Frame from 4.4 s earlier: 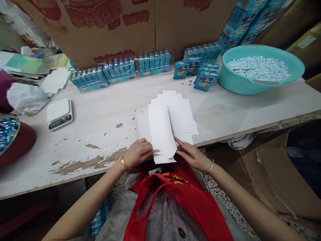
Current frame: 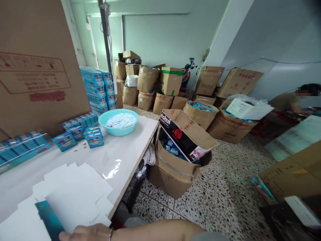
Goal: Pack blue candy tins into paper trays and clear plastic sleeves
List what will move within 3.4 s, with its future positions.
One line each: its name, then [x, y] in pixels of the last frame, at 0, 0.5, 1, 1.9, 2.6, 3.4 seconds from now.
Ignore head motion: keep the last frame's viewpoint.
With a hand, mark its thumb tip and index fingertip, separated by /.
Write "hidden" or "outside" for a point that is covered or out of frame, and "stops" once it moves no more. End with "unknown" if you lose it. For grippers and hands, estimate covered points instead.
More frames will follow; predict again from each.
blue and white paper tray: hidden hidden [1, 232] [45, 216] outside outside

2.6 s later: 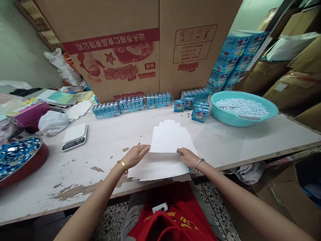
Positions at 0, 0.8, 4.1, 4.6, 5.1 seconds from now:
blue and white paper tray: [160, 165] [163, 168] hidden [159, 145] [158, 156]
left hand: [149, 149]/[150, 151] [153, 158]/[153, 159] unknown
right hand: [182, 156]/[179, 156] [173, 156]/[171, 155] unknown

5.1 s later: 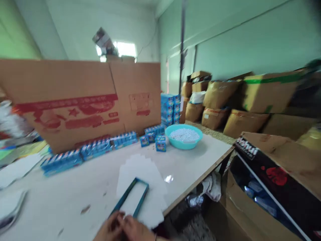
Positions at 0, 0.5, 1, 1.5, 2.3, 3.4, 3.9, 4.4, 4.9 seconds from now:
blue and white paper tray: [130, 202] [137, 209] [139, 205] [137, 206] [134, 201] [130, 198] [140, 186] [166, 178] [164, 174]
bunch of three blue candy tins: [160, 143] [160, 143] [160, 143] [160, 143] [160, 143] [160, 143] [160, 143] [164, 140] [164, 153]
left hand: [124, 219]/[125, 216] outside outside outside [137, 226]/[138, 218] [136, 228]/[137, 230] [143, 206]/[148, 210] [165, 146]/[168, 130] [164, 156]/[165, 137]
right hand: outside/[116, 226] outside/[146, 234] outside/[150, 230] [149, 229]/[148, 232] [144, 229]/[141, 212] [137, 231]/[137, 223] [147, 195]/[143, 179] [174, 180]/[175, 169] [171, 175]/[171, 163]

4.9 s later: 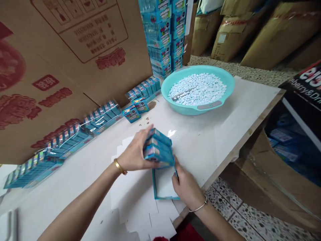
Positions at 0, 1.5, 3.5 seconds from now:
blue and white paper tray: [166, 175] [160, 167] outside
bunch of three blue candy tins: [159, 149] [159, 150] outside
pair of blue candy tins: [135, 110] [138, 111] outside
left hand: [159, 164]/[155, 124] [140, 116]/[139, 100] outside
right hand: [176, 175]/[173, 154] [170, 171]/[167, 158] unknown

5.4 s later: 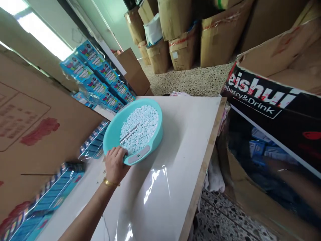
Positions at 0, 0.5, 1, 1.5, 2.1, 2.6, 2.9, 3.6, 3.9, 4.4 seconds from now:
turquoise basin of candies: [134, 131] [123, 155] outside stops
narrow metal scoop: [129, 133] [110, 167] outside [96, 223] [83, 233] [97, 233] outside outside [100, 211] outside
single blue candy tin: hidden [268, 187] outside outside [91, 237] [90, 238] outside outside [84, 231] [88, 225]
left hand: [133, 155]/[129, 156] [117, 187]/[113, 191] outside [89, 239]/[96, 224] [82, 238]/[81, 239] outside/[95, 238] outside outside [96, 218]/[102, 214] outside

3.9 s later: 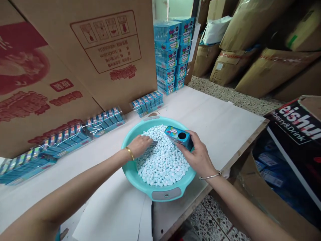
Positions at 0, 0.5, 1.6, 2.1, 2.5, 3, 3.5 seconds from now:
narrow metal scoop: [152, 143] [156, 153] [149, 150] [154, 152] [162, 141] [149, 137] [161, 160]
single blue candy tin: [179, 137] [180, 136] [174, 143] [175, 140] [172, 145] [177, 142] [179, 139]
left hand: [149, 145]/[151, 146] [150, 157]/[152, 153] [145, 151]/[146, 151] [148, 157]/[150, 153] [151, 141]/[151, 140] [143, 137]/[144, 137] [157, 164]/[160, 160]
right hand: [178, 144]/[182, 132] [178, 143]/[183, 132] [176, 148]/[176, 137] [175, 146]/[177, 136] [176, 150]/[172, 139] [177, 148]/[178, 138] [177, 145]/[181, 136]

